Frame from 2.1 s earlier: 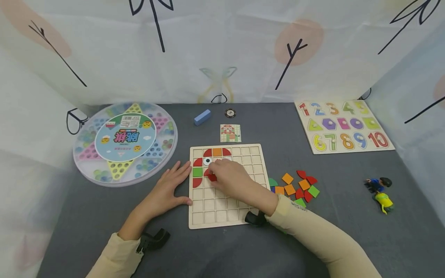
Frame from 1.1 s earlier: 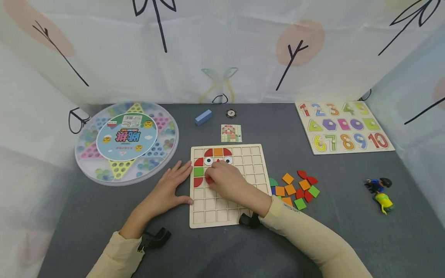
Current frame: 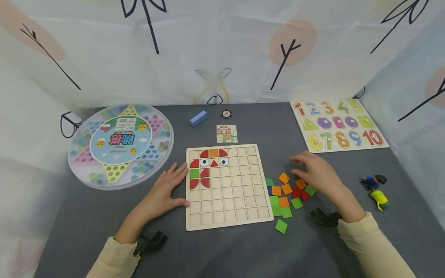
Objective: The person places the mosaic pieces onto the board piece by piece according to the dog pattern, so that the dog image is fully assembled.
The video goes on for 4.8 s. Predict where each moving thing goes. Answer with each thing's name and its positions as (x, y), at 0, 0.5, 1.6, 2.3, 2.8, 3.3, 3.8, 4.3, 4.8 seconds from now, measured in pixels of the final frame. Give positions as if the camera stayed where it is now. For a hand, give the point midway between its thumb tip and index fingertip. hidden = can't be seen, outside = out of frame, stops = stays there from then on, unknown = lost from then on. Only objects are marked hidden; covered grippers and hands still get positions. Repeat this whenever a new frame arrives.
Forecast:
red quarter-circle tile: (298, 172) (299, 171) (291, 168) (259, 165) (224, 170) stops
right hand: (287, 168) (295, 175) (285, 170) (253, 167) (220, 172) (221, 171) (299, 173) (301, 178) (301, 178)

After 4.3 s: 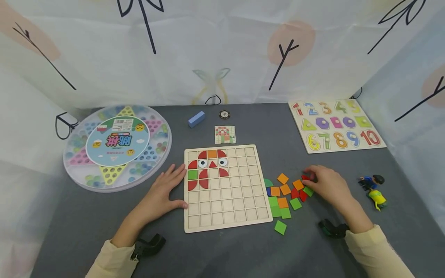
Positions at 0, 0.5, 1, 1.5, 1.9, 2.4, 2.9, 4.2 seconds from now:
red quarter-circle tile: (306, 177) (304, 178) (281, 170) (226, 180) stops
orange square tile: (282, 178) (282, 178) (282, 178) (282, 178) (282, 178) (282, 178) (273, 176) (214, 182)
right hand: (300, 179) (299, 179) (273, 176) (221, 182) (220, 184) (276, 178) (267, 179) (267, 190)

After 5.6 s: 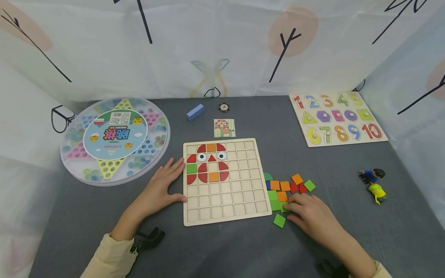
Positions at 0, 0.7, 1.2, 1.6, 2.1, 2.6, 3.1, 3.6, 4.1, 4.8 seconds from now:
green square tile: (280, 221) (280, 224) (232, 193) (214, 187) stops
green square tile: (273, 195) (273, 195) (273, 195) (273, 195) (273, 195) (273, 195) (273, 195) (274, 197) (228, 198) (214, 200)
right hand: (282, 216) (276, 229) (227, 197) (209, 190) (211, 191) (236, 188) (269, 195) (269, 201) (223, 200) (208, 204)

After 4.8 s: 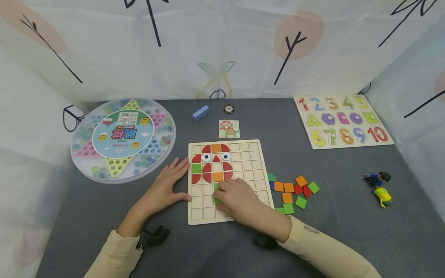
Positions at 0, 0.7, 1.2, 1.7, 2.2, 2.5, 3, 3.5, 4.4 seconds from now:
green square tile: (280, 211) (280, 211) (280, 211) (280, 211) (281, 213) (257, 211) (220, 211) stops
orange square tile: (279, 186) (279, 186) (279, 186) (279, 186) (279, 186) (279, 186) (279, 186) (266, 186) (244, 187)
right hand: (212, 203) (284, 190) (276, 189) (277, 191) (278, 217) (253, 215) (217, 214) (254, 194) (240, 190)

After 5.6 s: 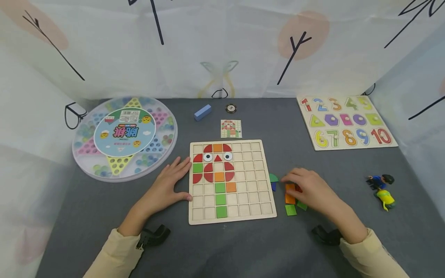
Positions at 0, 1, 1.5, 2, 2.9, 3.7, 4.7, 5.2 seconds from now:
orange square tile: (290, 187) (258, 190) (231, 199) stops
orange square tile: (290, 198) (290, 198) (290, 198) (290, 198) (289, 197) (241, 188) stops
right hand: (280, 189) (254, 193) (225, 202) (244, 200) (280, 200) (234, 189) (300, 183) (295, 180)

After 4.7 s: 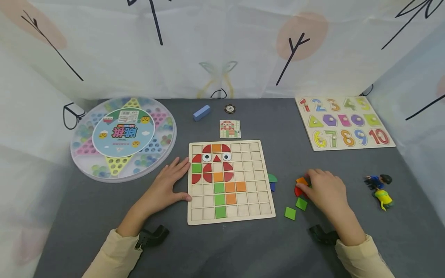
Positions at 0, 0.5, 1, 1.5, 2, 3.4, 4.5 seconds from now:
orange square tile: (302, 181) (299, 179) (246, 197) (239, 198) stops
dark green quarter-circle tile: (273, 178) (273, 178) (273, 178) (273, 178) (273, 178) (272, 172) (251, 186)
right hand: (299, 183) (294, 181) (241, 198) (234, 200) (240, 198) (265, 175) (256, 186)

